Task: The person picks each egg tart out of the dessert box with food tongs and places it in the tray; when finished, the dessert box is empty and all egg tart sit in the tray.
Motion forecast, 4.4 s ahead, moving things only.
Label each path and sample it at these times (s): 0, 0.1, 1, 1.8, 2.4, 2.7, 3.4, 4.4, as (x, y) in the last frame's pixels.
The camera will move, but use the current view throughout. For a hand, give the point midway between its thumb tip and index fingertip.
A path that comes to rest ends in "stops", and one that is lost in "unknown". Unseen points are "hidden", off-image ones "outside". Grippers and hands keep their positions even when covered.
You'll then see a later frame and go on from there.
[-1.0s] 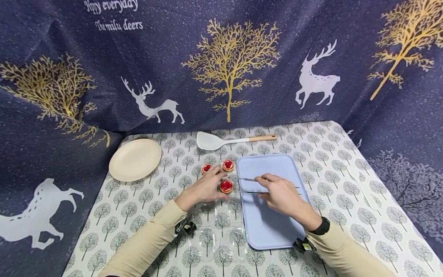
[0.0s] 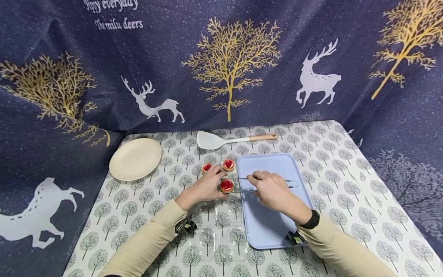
metal food tongs: (259, 185) (258, 185) (251, 183) (252, 183) (256, 183) (259, 184) (267, 182) (284, 178)
egg tart with red topping: (226, 185) (226, 185) (224, 185) (225, 184) (228, 184) (230, 183) (236, 179) (252, 172)
right hand: (250, 186) (250, 186) (247, 185) (247, 186) (250, 186) (254, 186) (260, 184) (276, 179)

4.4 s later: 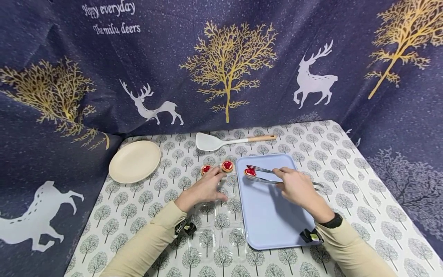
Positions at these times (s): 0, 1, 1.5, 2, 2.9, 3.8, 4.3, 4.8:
metal food tongs: (282, 178) (287, 179) (287, 180) (283, 176) (267, 164) (256, 162) (253, 162) (251, 162)
left hand: (226, 187) (226, 188) (226, 188) (226, 188) (223, 174) (224, 163) stops
right hand: (274, 179) (281, 180) (279, 180) (275, 176) (258, 164) (249, 164) (247, 164) (245, 165)

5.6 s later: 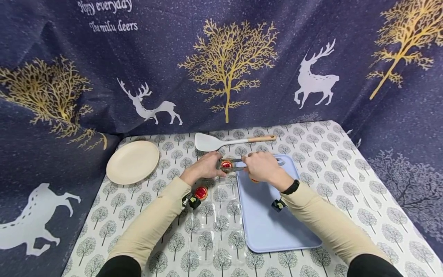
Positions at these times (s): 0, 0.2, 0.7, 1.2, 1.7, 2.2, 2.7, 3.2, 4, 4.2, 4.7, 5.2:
metal food tongs: (250, 163) (250, 163) (251, 163) (255, 162) (263, 161) (274, 163) (286, 166) (294, 172) (302, 181) (303, 181) (303, 180) (303, 178)
egg tart with red topping: (226, 165) (227, 166) (228, 165) (230, 162) (235, 160) (246, 159) (257, 160) (266, 164) (273, 172) (274, 173) (272, 175) (271, 170)
right hand: (244, 168) (245, 167) (246, 167) (248, 166) (254, 164) (266, 163) (278, 167) (288, 173) (295, 179) (295, 181) (296, 178) (296, 176)

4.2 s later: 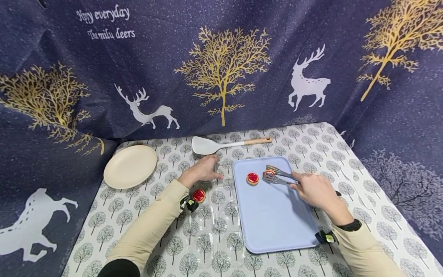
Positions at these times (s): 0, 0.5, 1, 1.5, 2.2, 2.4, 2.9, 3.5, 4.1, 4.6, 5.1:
metal food tongs: (298, 182) (299, 180) (299, 178) (282, 174) (254, 177) (247, 178) (236, 182) (225, 186) (221, 186) stops
right hand: (291, 181) (292, 178) (291, 176) (274, 172) (245, 177) (239, 178) (227, 184) (219, 189) (215, 189) stops

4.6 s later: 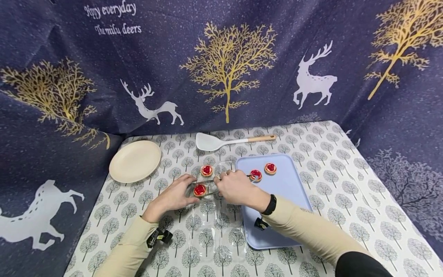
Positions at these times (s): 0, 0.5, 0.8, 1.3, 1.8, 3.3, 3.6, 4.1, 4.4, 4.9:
metal food tongs: (223, 184) (223, 185) (224, 185) (229, 183) (238, 180) (289, 187) (302, 191) (310, 193) (310, 193) (306, 191)
egg tart with red topping: (199, 190) (200, 190) (199, 190) (202, 186) (209, 180) (257, 177) (269, 180) (277, 183) (277, 184) (275, 188)
right hand: (218, 187) (219, 188) (220, 191) (223, 188) (231, 181) (281, 186) (292, 190) (301, 192) (301, 192) (297, 187)

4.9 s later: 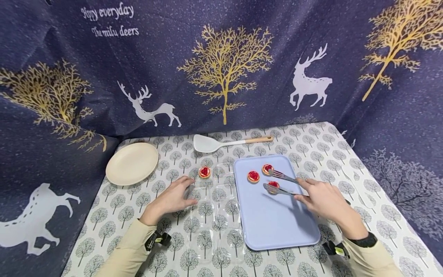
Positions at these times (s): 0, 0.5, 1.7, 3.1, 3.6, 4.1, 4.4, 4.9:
metal food tongs: (303, 191) (281, 177) (235, 168) (225, 169) (226, 169) (226, 170) (227, 169) (235, 168)
left hand: (195, 191) (195, 185) (200, 170) stops
right hand: (295, 187) (274, 177) (229, 168) (220, 175) (221, 176) (222, 176) (222, 175) (226, 171)

